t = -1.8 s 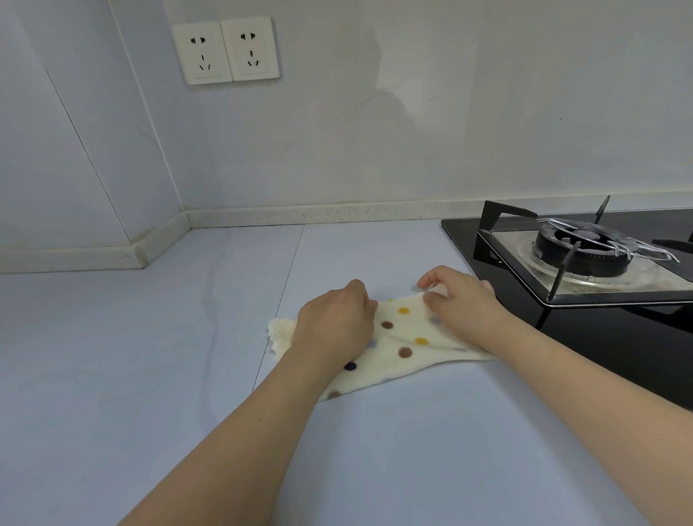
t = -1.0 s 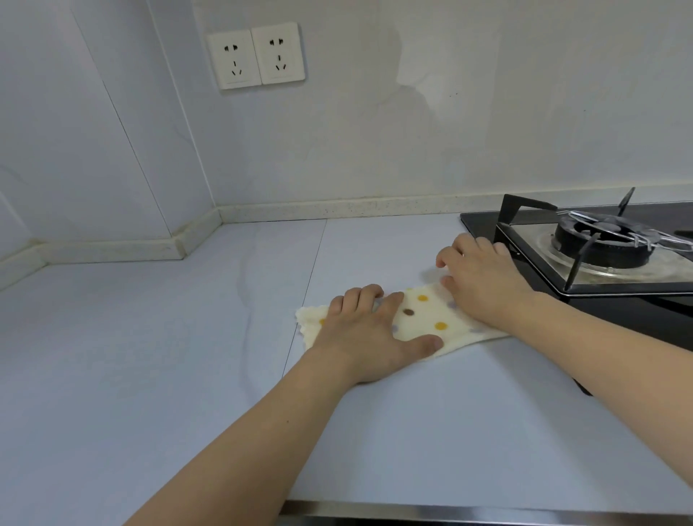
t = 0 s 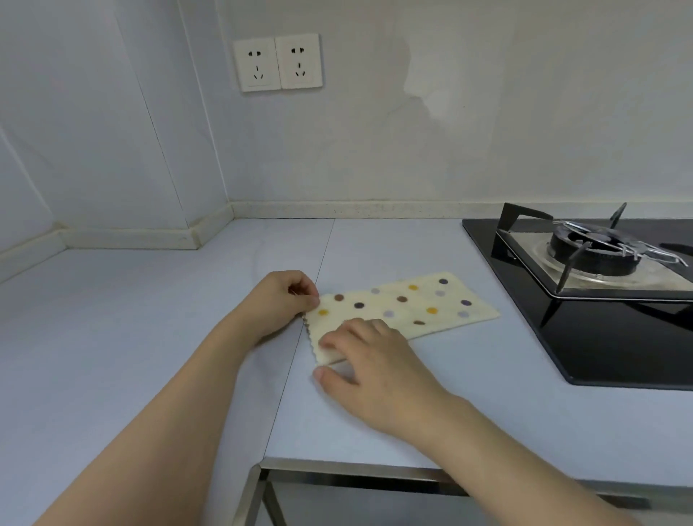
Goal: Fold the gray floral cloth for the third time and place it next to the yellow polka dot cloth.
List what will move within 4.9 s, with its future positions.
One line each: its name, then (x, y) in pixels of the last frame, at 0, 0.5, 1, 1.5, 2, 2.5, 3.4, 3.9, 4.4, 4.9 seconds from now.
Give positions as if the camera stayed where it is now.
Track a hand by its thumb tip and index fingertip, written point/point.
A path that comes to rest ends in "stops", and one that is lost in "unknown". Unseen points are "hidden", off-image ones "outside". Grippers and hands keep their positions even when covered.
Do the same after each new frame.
pale yellow polka dot cloth: (395, 310) (389, 313) (434, 374) (446, 402) (470, 399) (453, 335) (442, 339) (444, 339) (450, 343) (451, 338)
left hand: (314, 299)/(315, 300) (283, 309)/(310, 310) (316, 394)/(365, 329) (391, 488)/(389, 451) (431, 378)/(419, 392) (427, 294)/(432, 301) (424, 293)/(418, 299) (428, 336)/(428, 340) (464, 341)/(437, 314) (437, 354)/(435, 338)
right hand: (317, 362)/(316, 333) (317, 371)/(328, 338) (404, 497)/(421, 448) (461, 479)/(473, 482) (520, 403)/(532, 418) (510, 309)/(502, 312) (481, 301)/(477, 305) (479, 301)/(483, 304) (483, 335)/(452, 295) (491, 343)/(462, 314)

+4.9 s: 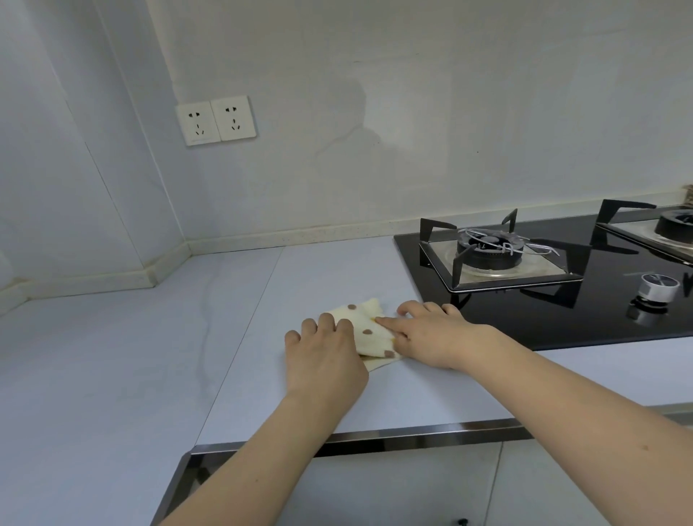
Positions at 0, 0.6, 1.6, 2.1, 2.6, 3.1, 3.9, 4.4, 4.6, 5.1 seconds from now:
pale yellow polka dot cloth: (360, 334) (356, 336) (362, 343) (358, 336) (375, 318) (382, 322) (417, 215) (598, 160) (680, 147) outside
left hand: (343, 347)/(345, 335) (327, 352)/(326, 334) (362, 383)/(332, 327) (336, 287)/(347, 309) (342, 292)/(351, 293) (338, 279)/(338, 300) (380, 189)/(385, 201) (555, 116)/(554, 132) (636, 104)/(633, 118) outside
right hand: (393, 334)/(374, 314) (394, 333)/(376, 313) (385, 327)/(406, 329) (374, 323)/(380, 305) (404, 285)/(387, 299) (427, 283)/(413, 303) (447, 172)/(442, 192) (654, 105)/(636, 138) outside outside

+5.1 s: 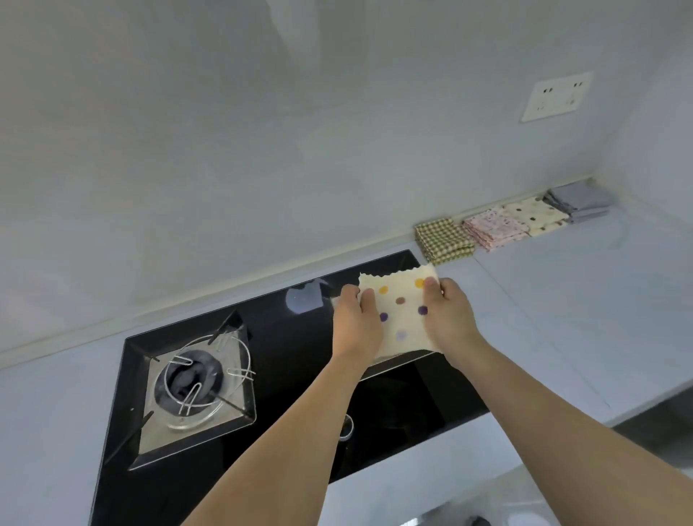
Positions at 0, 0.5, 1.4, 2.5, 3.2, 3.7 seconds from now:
pale yellow polka dot cloth: (401, 311) (514, 250) (546, 208) (535, 216) stops
green checkered folded cloths: (444, 240) (444, 240) (444, 240) (443, 239) (428, 252) (447, 245)
gray floral folded cloths: (579, 200) (579, 200) (579, 200) (582, 198) (572, 207) (566, 210)
left hand: (365, 288)/(368, 291) (482, 232)/(487, 241) (526, 199)/(533, 200) (493, 205)/(482, 203) (462, 219)/(436, 231) (490, 211)/(451, 225)
right hand: (435, 274)/(424, 286) (549, 215)/(537, 232) (575, 197)/(560, 192) (572, 190)/(575, 182) (550, 194)/(559, 194) (541, 206)/(553, 202)

